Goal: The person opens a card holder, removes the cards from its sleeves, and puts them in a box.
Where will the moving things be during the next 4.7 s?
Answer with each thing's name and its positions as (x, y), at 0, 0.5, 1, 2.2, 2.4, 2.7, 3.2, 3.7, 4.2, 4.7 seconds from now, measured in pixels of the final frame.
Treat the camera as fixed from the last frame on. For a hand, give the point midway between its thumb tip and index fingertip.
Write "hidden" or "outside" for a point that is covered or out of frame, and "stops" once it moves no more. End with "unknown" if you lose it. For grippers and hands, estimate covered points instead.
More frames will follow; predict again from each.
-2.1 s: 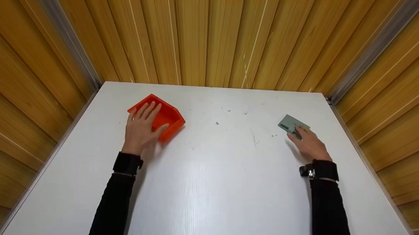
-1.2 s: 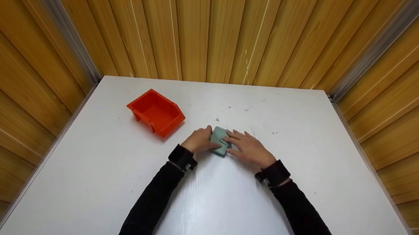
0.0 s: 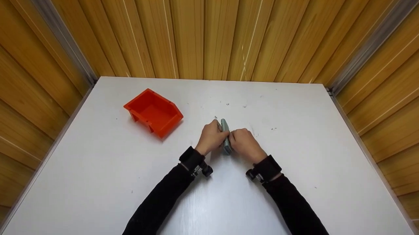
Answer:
left hand: (228, 133) (228, 133) (227, 134) (234, 139) (233, 139) (227, 132) (209, 143) (209, 144) (209, 144) (212, 137)
right hand: (234, 140) (235, 137) (248, 140) (248, 142) (248, 142) (249, 143) (259, 142) (251, 134) (235, 143) (237, 144)

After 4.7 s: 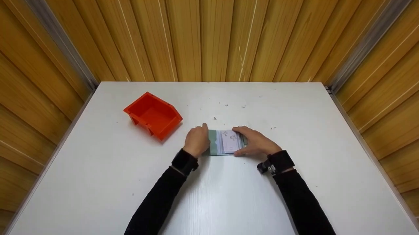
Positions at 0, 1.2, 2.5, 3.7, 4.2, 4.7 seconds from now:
white patterned card: (230, 142) (232, 141) (222, 140) (205, 120) (185, 110) (156, 103)
left hand: (212, 138) (230, 139) (221, 139) (203, 118) (183, 108) (153, 103)

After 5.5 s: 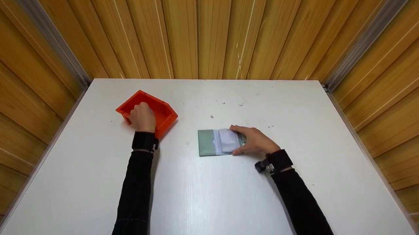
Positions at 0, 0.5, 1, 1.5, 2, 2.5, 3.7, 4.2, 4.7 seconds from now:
left hand: (150, 110) (150, 121) (152, 113) (211, 137) (215, 148) (213, 131) (218, 144) (216, 141) (226, 137)

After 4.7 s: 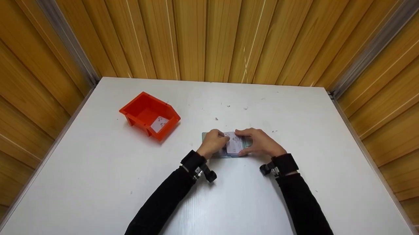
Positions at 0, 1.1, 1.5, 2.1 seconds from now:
white patterned card: (234, 143) (219, 142) (213, 131) (201, 117)
left hand: (230, 139) (217, 142) (212, 131) (201, 118)

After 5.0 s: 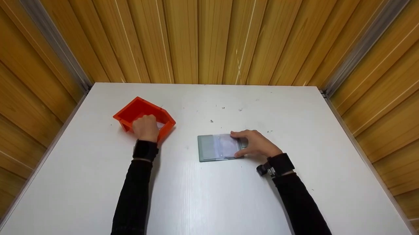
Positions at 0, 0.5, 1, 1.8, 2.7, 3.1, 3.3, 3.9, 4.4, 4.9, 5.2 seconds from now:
left hand: (154, 126) (201, 130) (216, 150) (216, 144) (217, 147) (224, 146) (228, 143) stops

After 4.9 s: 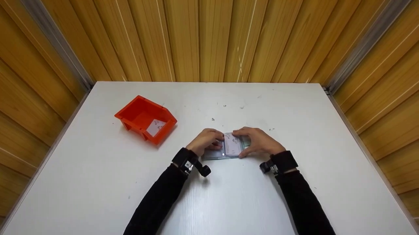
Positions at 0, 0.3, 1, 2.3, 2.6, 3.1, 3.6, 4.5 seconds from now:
white patterned card: (232, 144) (233, 144) (233, 144) (218, 145) (219, 145) (208, 124) (166, 109) (144, 119)
left hand: (228, 141) (228, 142) (233, 142) (218, 143) (219, 143) (207, 121) (166, 106) (145, 114)

